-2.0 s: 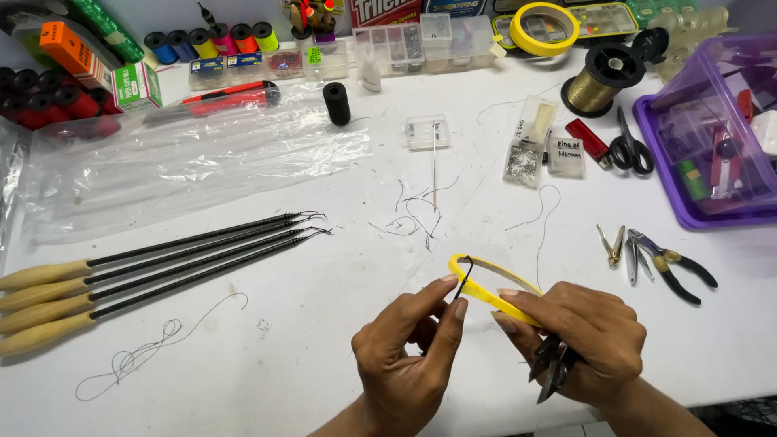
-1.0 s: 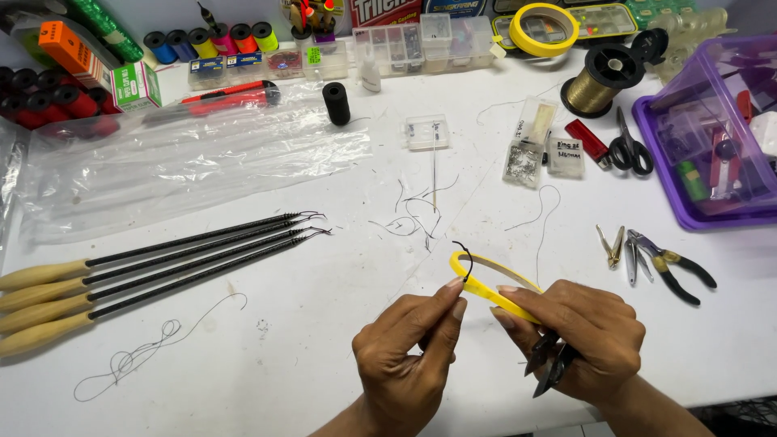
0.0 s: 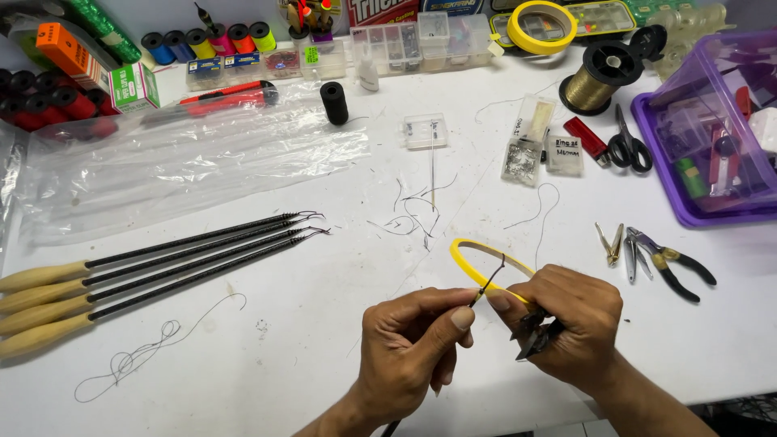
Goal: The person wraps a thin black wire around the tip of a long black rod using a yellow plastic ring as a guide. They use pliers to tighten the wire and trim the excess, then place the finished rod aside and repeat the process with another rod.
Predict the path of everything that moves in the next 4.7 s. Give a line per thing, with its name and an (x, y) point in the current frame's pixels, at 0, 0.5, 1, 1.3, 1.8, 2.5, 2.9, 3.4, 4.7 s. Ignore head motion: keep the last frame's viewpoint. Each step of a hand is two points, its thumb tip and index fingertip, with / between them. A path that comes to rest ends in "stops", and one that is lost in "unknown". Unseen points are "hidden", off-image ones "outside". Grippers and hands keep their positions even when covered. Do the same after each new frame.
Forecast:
black fishing rod with wooden handle: (437, 352) (438, 354) (439, 359) (443, 363) (438, 356) (423, 356) (419, 359) (414, 362) (415, 364)
thin yellow tape ring: (497, 272) (496, 276) (497, 276) (495, 283) (494, 285) (482, 292) (486, 310) (484, 309) (612, 151)
black thread snips: (539, 334) (545, 334) (545, 336) (550, 342) (546, 338) (542, 337) (537, 283) (494, 267) (606, 185)
left hand: (462, 314)/(476, 296) (464, 310)/(472, 307) (465, 312)/(484, 320) (474, 321)/(492, 335) (475, 302)/(479, 323) (473, 303)/(468, 302) (473, 305)/(470, 306) (471, 301)/(467, 305) (448, 308)/(446, 253)
right hand: (499, 294)/(508, 308) (500, 299)/(509, 307) (495, 303)/(511, 312) (497, 310)/(508, 320) (494, 305)/(512, 314) (507, 299)/(500, 320) (533, 343)/(518, 286) (472, 296)/(530, 276) (601, 181)/(597, 167)

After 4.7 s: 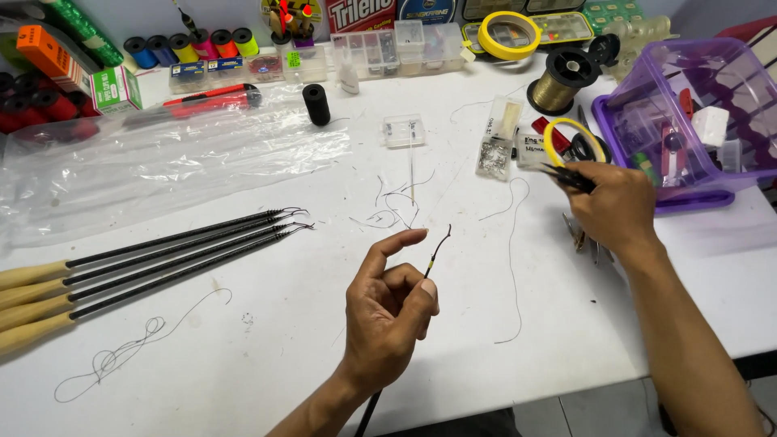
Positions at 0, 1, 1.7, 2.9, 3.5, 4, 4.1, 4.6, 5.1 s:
black fishing rod with wooden handle: (397, 340) (406, 338) (413, 334) (378, 363) (303, 331) (314, 299) (312, 302) (313, 305) (314, 309)
black thread snips: (571, 178) (538, 239) stops
left hand: (427, 287)/(424, 237) (439, 277)/(428, 232) (444, 273)/(434, 227) (408, 344)/(400, 375) (390, 287)/(392, 279) (399, 265)/(400, 256) (397, 268)/(398, 257) (395, 275)/(398, 262) (396, 280)/(398, 269)
right hand: (566, 175)/(562, 163) (480, 261)/(455, 247) (456, 258)/(438, 253) (448, 252)/(442, 254) (453, 250)/(435, 236) (434, 255)/(430, 240) (434, 256)/(429, 243) (434, 263)/(434, 245) (437, 268)/(438, 249)

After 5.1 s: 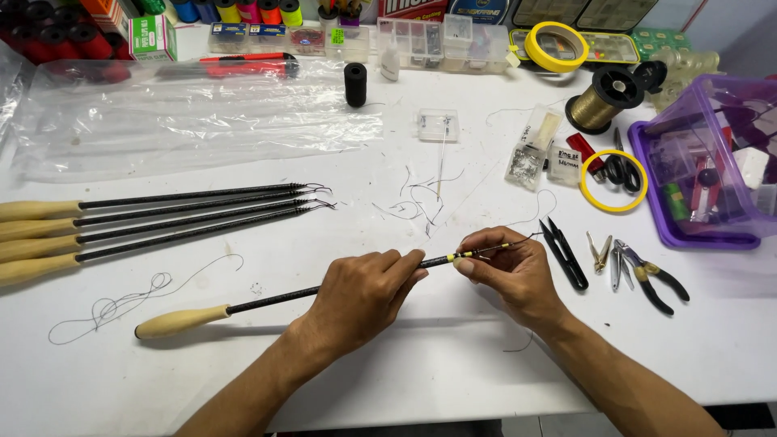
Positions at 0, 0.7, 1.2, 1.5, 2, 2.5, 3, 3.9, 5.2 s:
left hand: (419, 271)/(421, 260) (420, 271)/(420, 264) (421, 272)/(422, 264) (421, 271)/(424, 262) (421, 270)/(419, 261) (421, 275)/(421, 266) (424, 277)/(420, 272) (423, 276)/(421, 269) (396, 258)/(412, 245)
right hand: (460, 265)/(463, 247) (466, 262)/(468, 251) (468, 267)/(467, 240) (481, 261)/(476, 233) (506, 263)/(500, 241) (479, 266)/(471, 257) (470, 279)/(464, 252) (474, 269)/(470, 260) (517, 242)/(500, 205)

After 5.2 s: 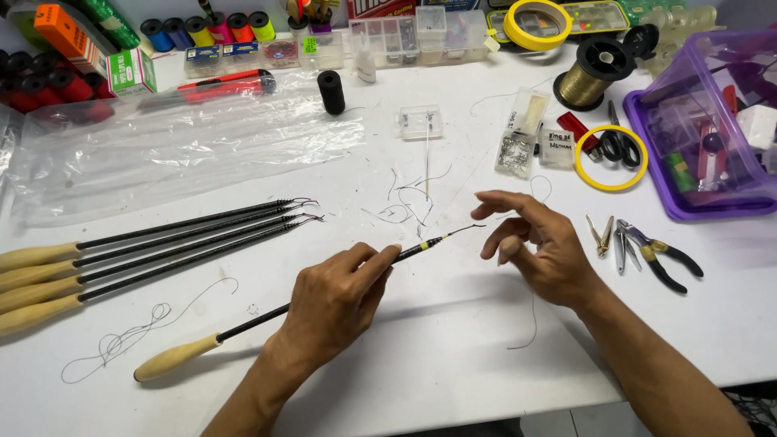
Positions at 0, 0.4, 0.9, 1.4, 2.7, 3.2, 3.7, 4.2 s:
black fishing rod with wooden handle: (306, 300) (243, 263) (200, 151) (201, 159) stops
thin yellow tape ring: (611, 158) (611, 158) (611, 158) (611, 158) (499, 232) (488, 228) (493, 224) (500, 221)
left hand: (381, 266)/(395, 251) (341, 236)/(363, 224) (268, 142)/(282, 137) (275, 163)/(266, 167) (434, 241)/(423, 189) (468, 252)/(463, 208) (466, 247)/(455, 202) (444, 230)/(432, 183)
right hand: (501, 238)/(483, 199) (567, 207)/(507, 186) (507, 227)/(476, 218) (556, 172)/(553, 164) (563, 229)/(546, 241) (505, 269)/(505, 262) (490, 266)/(494, 260) (494, 242)/(497, 244)

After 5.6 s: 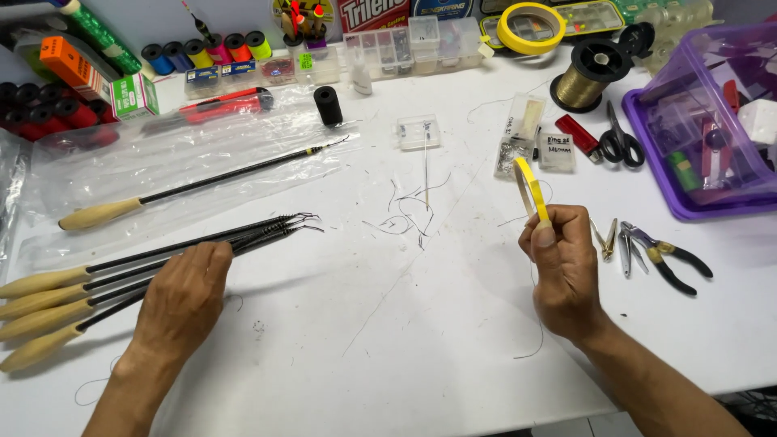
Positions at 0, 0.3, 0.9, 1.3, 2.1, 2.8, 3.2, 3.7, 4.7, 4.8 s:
black fishing rod with wooden handle: (146, 290) (244, 272) (412, 346) (392, 357) (402, 358) (402, 358) (402, 359) (403, 358) stops
thin yellow tape ring: (532, 198) (528, 197) (500, 251) (485, 307) (481, 309) (482, 310) (480, 307) (481, 308) (488, 288) (490, 286)
left hand: (195, 264)/(221, 260) (274, 243)/(273, 238) (436, 306)/(428, 292) (424, 320)/(417, 293) (433, 331)/(435, 304) (433, 329)/(432, 300) stops
right hand: (543, 230)/(535, 227) (540, 229)/(525, 223) (537, 269)/(513, 261) (499, 330)/(490, 310) (491, 333)/(483, 313) (493, 336)/(484, 315) (489, 332)/(484, 314) (489, 332)/(482, 312) (488, 312)/(482, 302) (486, 307)/(480, 299)

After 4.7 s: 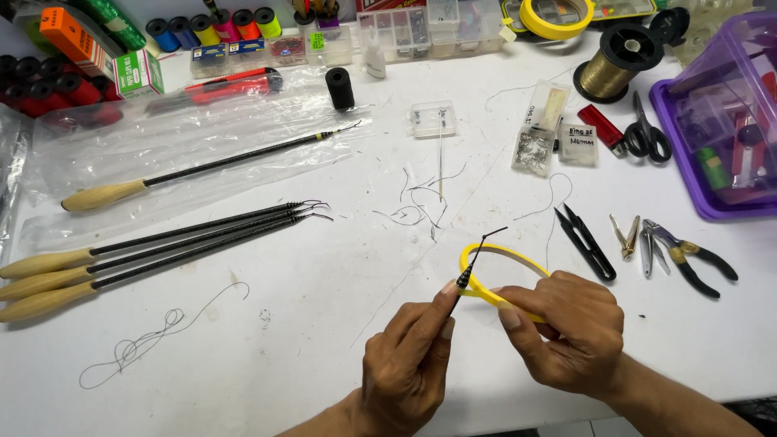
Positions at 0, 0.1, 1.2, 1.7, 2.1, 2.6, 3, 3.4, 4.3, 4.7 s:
black fishing rod with wooden handle: (427, 354) (428, 352) (437, 349) (437, 356) (437, 356) (439, 362) (429, 362) (416, 350) (405, 345) (410, 351)
thin yellow tape ring: (507, 282) (509, 279) (511, 280) (509, 281) (506, 284) (501, 289) (488, 296) (477, 294) (466, 311) (469, 316)
black thread snips: (585, 242) (585, 242) (585, 242) (585, 242) (585, 242) (585, 242) (585, 242) (585, 242) (608, 241) (521, 278)
left hand: (442, 324)/(447, 290) (444, 326)/(448, 289) (467, 341)/(456, 316) (453, 325)/(473, 329) (467, 333)/(466, 323) (459, 326)/(478, 334) (458, 318)/(458, 351) (457, 312)/(452, 306) (448, 304)/(453, 310) (456, 313)/(459, 316)
right hand: (507, 307)/(500, 297) (505, 302)/(498, 293) (501, 302)/(511, 316) (500, 306)/(509, 318) (496, 308)/(505, 320) (491, 313)/(488, 320) (493, 334)/(488, 335) (482, 313)/(461, 306) (601, 254)/(611, 249) (503, 304)/(528, 279)

